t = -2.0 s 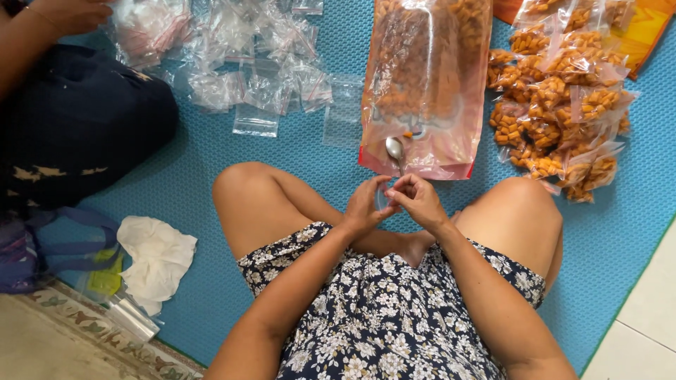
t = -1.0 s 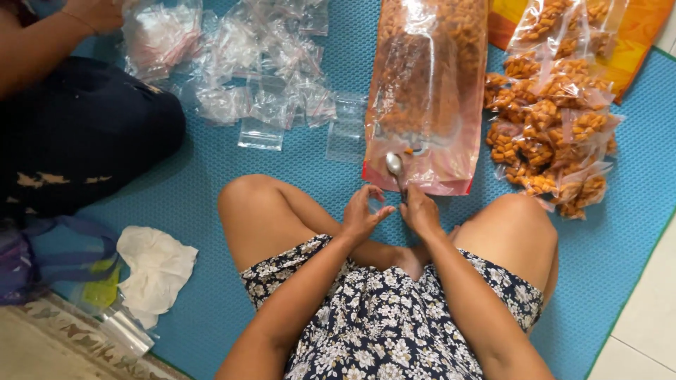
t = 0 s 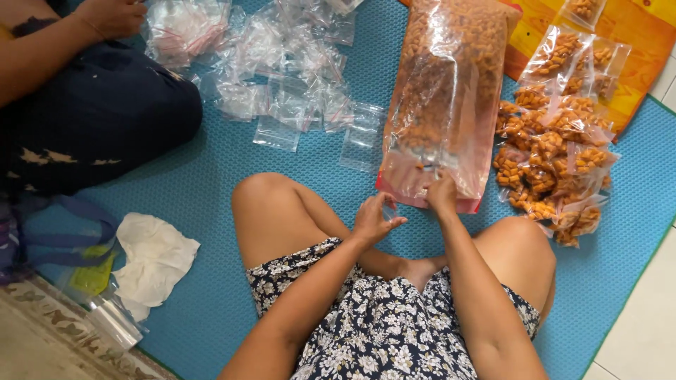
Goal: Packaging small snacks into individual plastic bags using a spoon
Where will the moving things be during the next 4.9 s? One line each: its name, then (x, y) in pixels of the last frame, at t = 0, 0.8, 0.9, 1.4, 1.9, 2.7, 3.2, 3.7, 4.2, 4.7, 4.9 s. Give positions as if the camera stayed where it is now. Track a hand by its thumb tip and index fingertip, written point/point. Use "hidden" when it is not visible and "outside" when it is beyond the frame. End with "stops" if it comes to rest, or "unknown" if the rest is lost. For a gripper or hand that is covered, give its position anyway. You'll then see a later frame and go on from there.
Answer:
metal spoon: (434, 171) (432, 175) (433, 179) (425, 206) (414, 213) (421, 206) (439, 193) (412, 174) (410, 179) (423, 208) (419, 212)
left hand: (406, 222)/(394, 202) (408, 223)/(400, 197) (408, 217)/(399, 196) (406, 218)/(398, 193) (403, 221)/(400, 197) (401, 216)/(394, 194) (408, 211)/(399, 189) stops
right hand: (433, 182)/(435, 170) (448, 196)/(440, 183) (453, 200)/(442, 189) (455, 224)/(437, 212) (429, 226)/(422, 220) (435, 230)/(424, 216) (441, 213)/(445, 195) (411, 188)/(414, 171) (419, 197)/(415, 181) (444, 227)/(433, 214) (436, 228)/(427, 221)

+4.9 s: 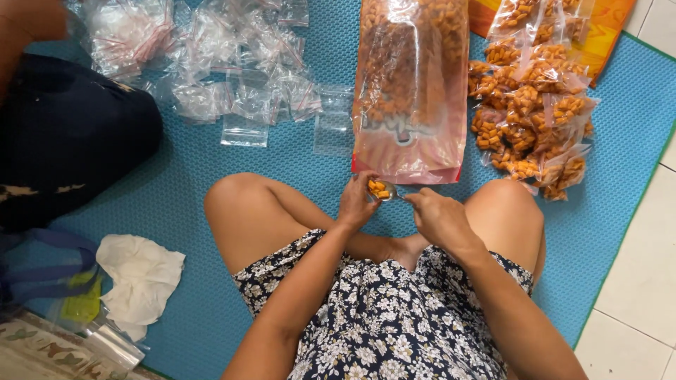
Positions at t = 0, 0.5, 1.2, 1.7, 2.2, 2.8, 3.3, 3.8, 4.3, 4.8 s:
metal spoon: (397, 195) (401, 176) hidden hidden hidden (398, 138) (416, 143) (387, 153) (394, 154) (394, 158)
right hand: (416, 208)/(407, 203) (423, 202)/(409, 183) (396, 152)/(396, 135) (410, 153)/(416, 158) (418, 128)/(413, 108) (402, 157)/(406, 141) (420, 161)/(418, 155) (398, 168)/(392, 154) (407, 165)/(400, 158) (407, 165)/(400, 161)

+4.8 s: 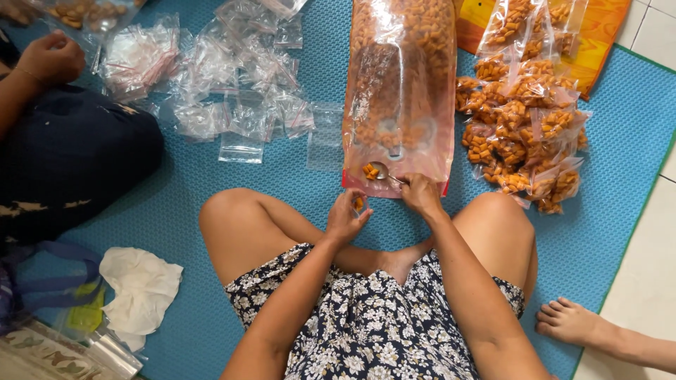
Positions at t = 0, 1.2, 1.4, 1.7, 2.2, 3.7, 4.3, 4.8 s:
metal spoon: (390, 176) (389, 176) (390, 174) (393, 179) (387, 198) (382, 198) (401, 178) (374, 171)
right hand: (403, 184)/(397, 179) (401, 184)/(395, 178) (405, 184)/(399, 178) (414, 196)/(407, 185) (413, 218)/(398, 205) (397, 225)/(389, 204) (408, 203)/(401, 185) (380, 184)/(378, 170)

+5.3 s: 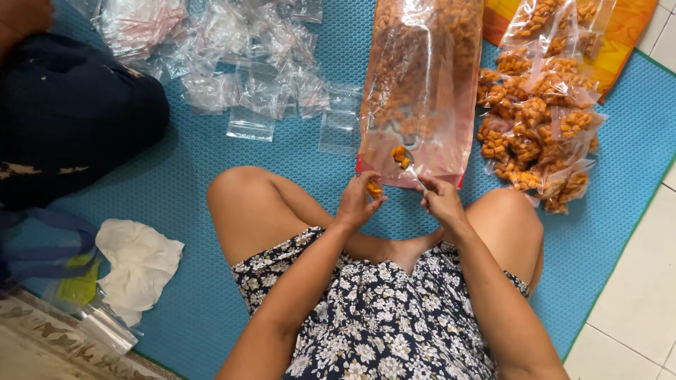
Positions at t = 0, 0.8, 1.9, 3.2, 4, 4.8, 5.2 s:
metal spoon: (411, 170) (398, 200) (420, 163) (394, 190) (419, 160) (488, 242) (488, 242)
small clear zip bag: (375, 189) (377, 193) (372, 188) (374, 187) (384, 168) (453, 140) (492, 185)
left hand: (385, 200)/(379, 177) (380, 201)/(380, 179) (387, 196)/(377, 173) (384, 198)/(376, 170) (404, 188)/(394, 148) (457, 167)/(457, 120) (496, 207)/(508, 169)
right hand: (425, 192)/(417, 177) (414, 214)/(405, 208) (424, 184)/(422, 168) (417, 215)/(401, 195) (424, 171)/(416, 156) (484, 167)/(514, 127) (519, 204)/(514, 181)

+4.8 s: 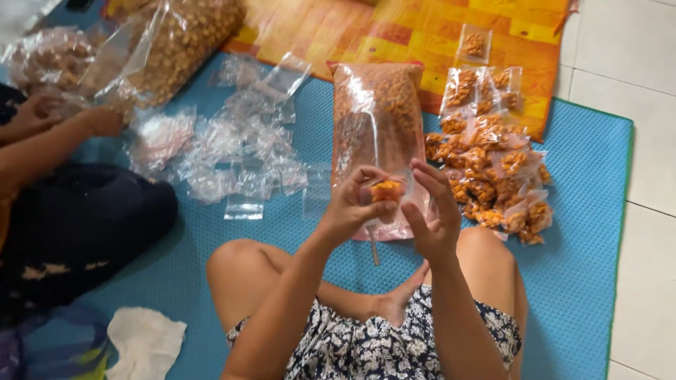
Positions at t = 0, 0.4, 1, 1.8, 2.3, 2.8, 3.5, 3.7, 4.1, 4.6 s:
small clear zip bag: (387, 191) (408, 217) (401, 226) (406, 229) (401, 240) (484, 277) (413, 200) (416, 212) (409, 232) (417, 235)
left hand: (394, 210)/(387, 175) (420, 235)/(423, 205) (410, 236)/(406, 215) (401, 229)/(394, 225) (404, 236)/(388, 235) (382, 232)/(360, 193) (393, 237)/(386, 214) (417, 256)/(396, 201) (416, 246)/(404, 217) (426, 257)/(409, 216)
right hand: (403, 205)/(416, 173) (426, 228)/(418, 211) (432, 237)/(411, 223) (415, 229)/(419, 206) (414, 231)/(418, 229) (484, 239)/(464, 239) (435, 203)/(426, 198) (442, 208)/(435, 209) (431, 239)/(423, 210) (438, 230)/(424, 219)

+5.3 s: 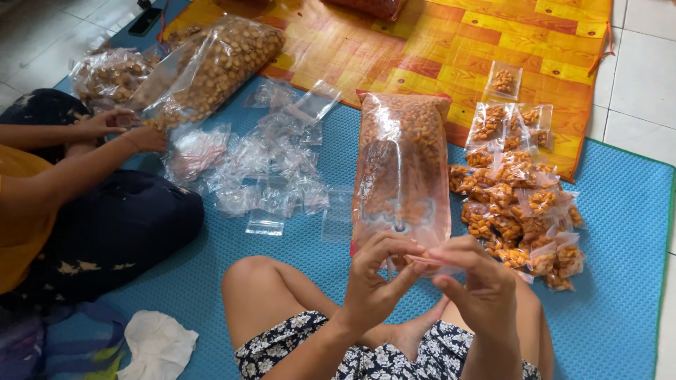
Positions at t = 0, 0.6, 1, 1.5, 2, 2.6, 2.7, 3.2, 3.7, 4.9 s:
small clear zip bag: (425, 263) (436, 269) (435, 276) (430, 281) (435, 270) (440, 285) (441, 285) (442, 295) (444, 296) (446, 302)
left hand: (425, 264)/(423, 255) (427, 276)/(427, 267) (426, 277)/(425, 271) (414, 268)/(419, 262) (427, 277)/(423, 270) (429, 284)/(427, 275) (430, 285)/(428, 276) (444, 300)/(444, 288) (445, 303)/(433, 299) (448, 309)/(444, 301)
right hand: (436, 276)/(432, 255) (442, 274)/(436, 272) (434, 291)/(431, 268) (450, 289)/(450, 274) (457, 280)/(459, 275) (469, 277)/(465, 279) (462, 301)/(459, 266) (463, 292)/(461, 294) (454, 291)/(460, 299) (447, 310)/(449, 308)

